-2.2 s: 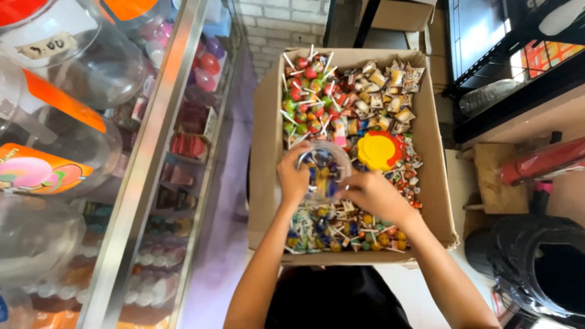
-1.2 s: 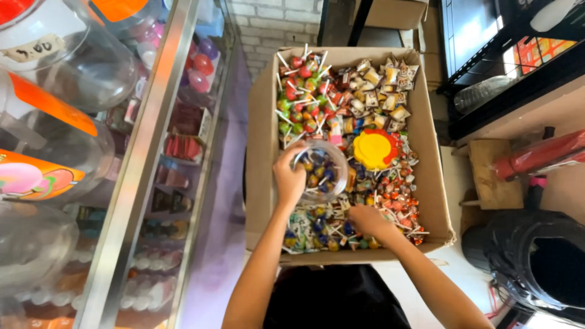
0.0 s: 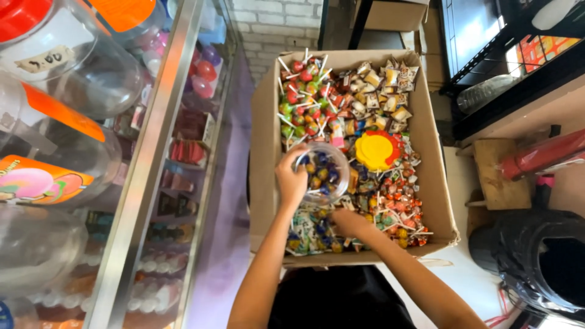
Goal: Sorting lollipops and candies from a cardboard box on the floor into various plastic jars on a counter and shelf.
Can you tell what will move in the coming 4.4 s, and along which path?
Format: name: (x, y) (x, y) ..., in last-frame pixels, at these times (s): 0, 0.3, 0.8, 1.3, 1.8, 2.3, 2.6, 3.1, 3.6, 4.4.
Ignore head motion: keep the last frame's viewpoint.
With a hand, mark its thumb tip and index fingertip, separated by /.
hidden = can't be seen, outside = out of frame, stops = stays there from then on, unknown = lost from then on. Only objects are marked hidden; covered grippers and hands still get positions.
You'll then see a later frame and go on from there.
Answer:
right hand: (334, 229)/(322, 218) (337, 230)/(338, 228) (342, 174)/(337, 171) (325, 234)/(308, 217) (322, 224)/(323, 224) (333, 173)/(329, 169) (316, 216)/(312, 214) (304, 223)/(287, 211) (308, 231)/(300, 231) (320, 220)/(318, 217)

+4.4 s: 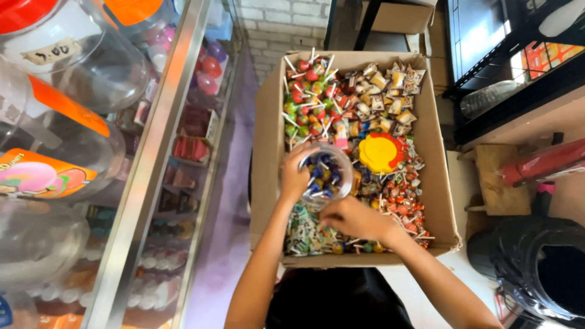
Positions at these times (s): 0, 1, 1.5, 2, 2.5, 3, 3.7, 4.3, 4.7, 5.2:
clear plastic jar of blue and yellow lollipops: (325, 175) (325, 175) (325, 175) (326, 174) (327, 174) (324, 174) (325, 163) (320, 160) (316, 151) (314, 156)
left hand: (302, 170)/(317, 149) (302, 170)/(317, 148) (301, 171)/(315, 149) (302, 170)/(317, 149) (304, 170)/(317, 149) (301, 170)/(314, 149) (303, 165)/(306, 134) (296, 157)/(304, 131) (292, 148)/(300, 123) (297, 152)/(304, 130)
right hand: (324, 220)/(322, 218) (336, 186)/(337, 180) (337, 227)/(318, 216) (371, 213)/(364, 204) (365, 204)/(363, 193) (323, 226)/(316, 214) (318, 190)/(318, 186) (293, 219)/(284, 197) (288, 207)/(281, 193) (320, 170)/(316, 166)

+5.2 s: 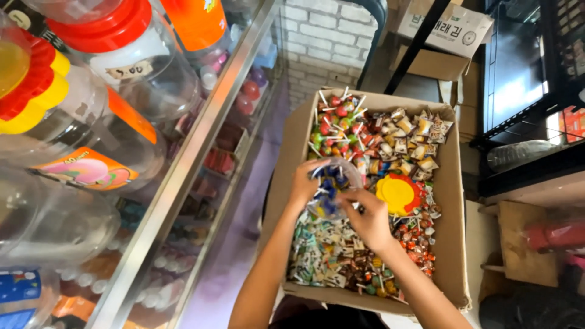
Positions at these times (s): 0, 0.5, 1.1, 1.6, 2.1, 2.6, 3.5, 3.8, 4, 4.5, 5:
clear plastic jar of blue and yellow lollipops: (334, 187) (338, 204) (349, 238) (337, 242) (337, 245) (336, 247) (336, 251) (338, 249) (337, 252) stops
yellow and red flower-shaped lid: (399, 195) (399, 195) (393, 190) (355, 237) (342, 237) (343, 241) (345, 249) (344, 244) (343, 247) (345, 245) (345, 250)
left hand: (318, 180)/(328, 160) (315, 198)/(329, 173) (331, 228)/(342, 210) (328, 260)/(327, 220) (346, 273)/(328, 213) (345, 270)/(329, 213) (342, 275)/(333, 221) (341, 274)/(333, 222) (343, 275)/(335, 223) (342, 277)/(334, 222) (339, 287)/(333, 220)
right hand: (339, 203)/(336, 199) (366, 199)/(365, 192) (374, 204)/(404, 174) (361, 274)/(350, 205) (343, 274)/(334, 210) (353, 278)/(319, 234) (352, 284)/(328, 228) (335, 283)/(335, 219) (329, 267)/(351, 212) (345, 283)/(334, 221) (363, 280)/(322, 248)

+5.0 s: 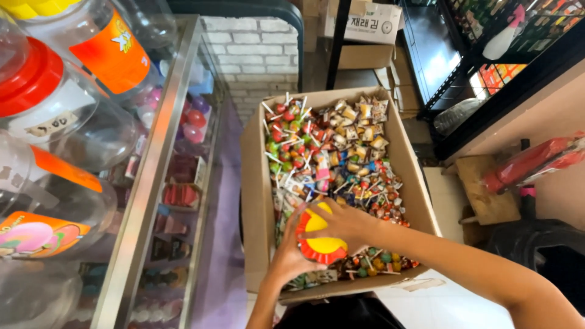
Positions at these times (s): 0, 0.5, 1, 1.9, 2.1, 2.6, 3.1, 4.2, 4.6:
clear plastic jar of blue and yellow lollipops: (320, 240) (321, 238) (318, 237) (320, 236) (317, 236) (321, 235) (337, 217) (248, 50) outside
yellow and red flower-shaped lid: (323, 234) (322, 228) (320, 231) (322, 230) (319, 229) (320, 228) (338, 193) outside outside
left hand: (327, 270)/(304, 210) (330, 269)/(305, 213) (328, 266)/(300, 210) (329, 266)/(293, 211) (327, 264)/(292, 211) (329, 255)/(294, 210) (347, 222)/(309, 181) (244, 39)/outside outside
right hand: (347, 256)/(301, 238) (316, 261)/(335, 207) (317, 246)/(332, 223) (331, 261)/(300, 219) (328, 262)/(298, 218) (323, 263)/(318, 212) (347, 227)/(352, 173) (268, 28)/outside outside

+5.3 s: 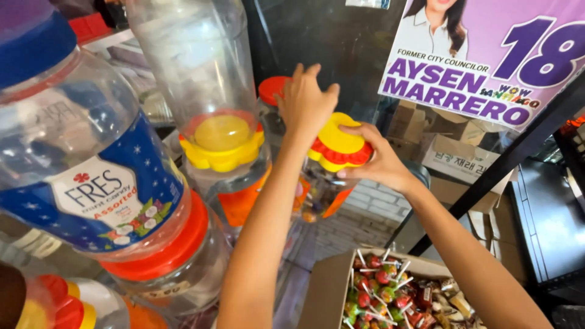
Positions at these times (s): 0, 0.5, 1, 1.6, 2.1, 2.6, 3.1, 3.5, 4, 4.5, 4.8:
clear plastic jar of blue and yellow lollipops: (327, 181) (326, 172) (310, 170) (291, 154) stops
yellow and red flower-shaped lid: (338, 143) (336, 130) (307, 121) (275, 97) (292, 99) stops
small empty clear jar with red lid: (273, 111) (286, 107) (300, 34) (308, 9) (328, 4) (446, 300) outside outside outside hidden hidden
tall unlabelled clear jar with blue lid: (197, 69) (197, 69) (197, 69) (197, 69) (197, 69) (197, 69) (197, 69) (197, 69) (197, 69) (197, 69) (238, 53)
empty jar with orange XO label and yellow flower lid: (236, 187) (236, 187) (236, 187) (236, 187) (236, 187) (236, 187) (236, 187) (236, 187) (236, 187) (263, 174) (267, 174)
left hand: (340, 82)/(320, 63) (304, 100)/(287, 75) (330, 37)/outside (340, 18)/outside (360, 11)/outside (446, 243)/(410, 176) outside outside (313, 234)/(274, 215) (287, 155)/(213, 140) (292, 152)/(221, 141)
right hand: (341, 176)/(341, 132) (338, 168)/(341, 125) (307, 153)/(314, 116) (275, 116)/(297, 87) (308, 125)/(321, 102) (418, 285)/(447, 173) outside outside (341, 250)/(335, 231) (225, 121)/(303, 31) (214, 107)/(300, 19)

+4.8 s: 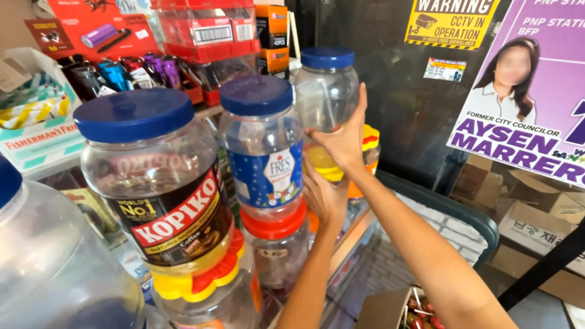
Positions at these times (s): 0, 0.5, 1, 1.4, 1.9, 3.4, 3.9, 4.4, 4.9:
small empty clear jar with red lid: hidden hidden hidden hidden hidden outside outside (503, 232) (373, 130)
tall unlabelled clear jar with blue lid: (326, 101) (366, 77) (325, 160) (328, 178) stops
empty jar with orange XO label and yellow flower lid: (327, 192) (347, 206) (355, 261) (353, 257) (345, 256) outside outside (356, 273) (348, 265)
left hand: (351, 170)/(303, 156) (365, 205)/(348, 187) (371, 289)/(351, 266) (371, 286)/(350, 262) (361, 282)/(338, 259) outside outside (398, 289)/(371, 271) (376, 278)/(353, 257)
right hand: (306, 131)/(368, 83) (343, 109)/(416, 53) (322, 185)/(357, 130) (316, 189)/(338, 146) (352, 210)/(355, 188) outside outside/(546, 286) (445, 212)/(466, 143) (354, 80)/(382, 59)

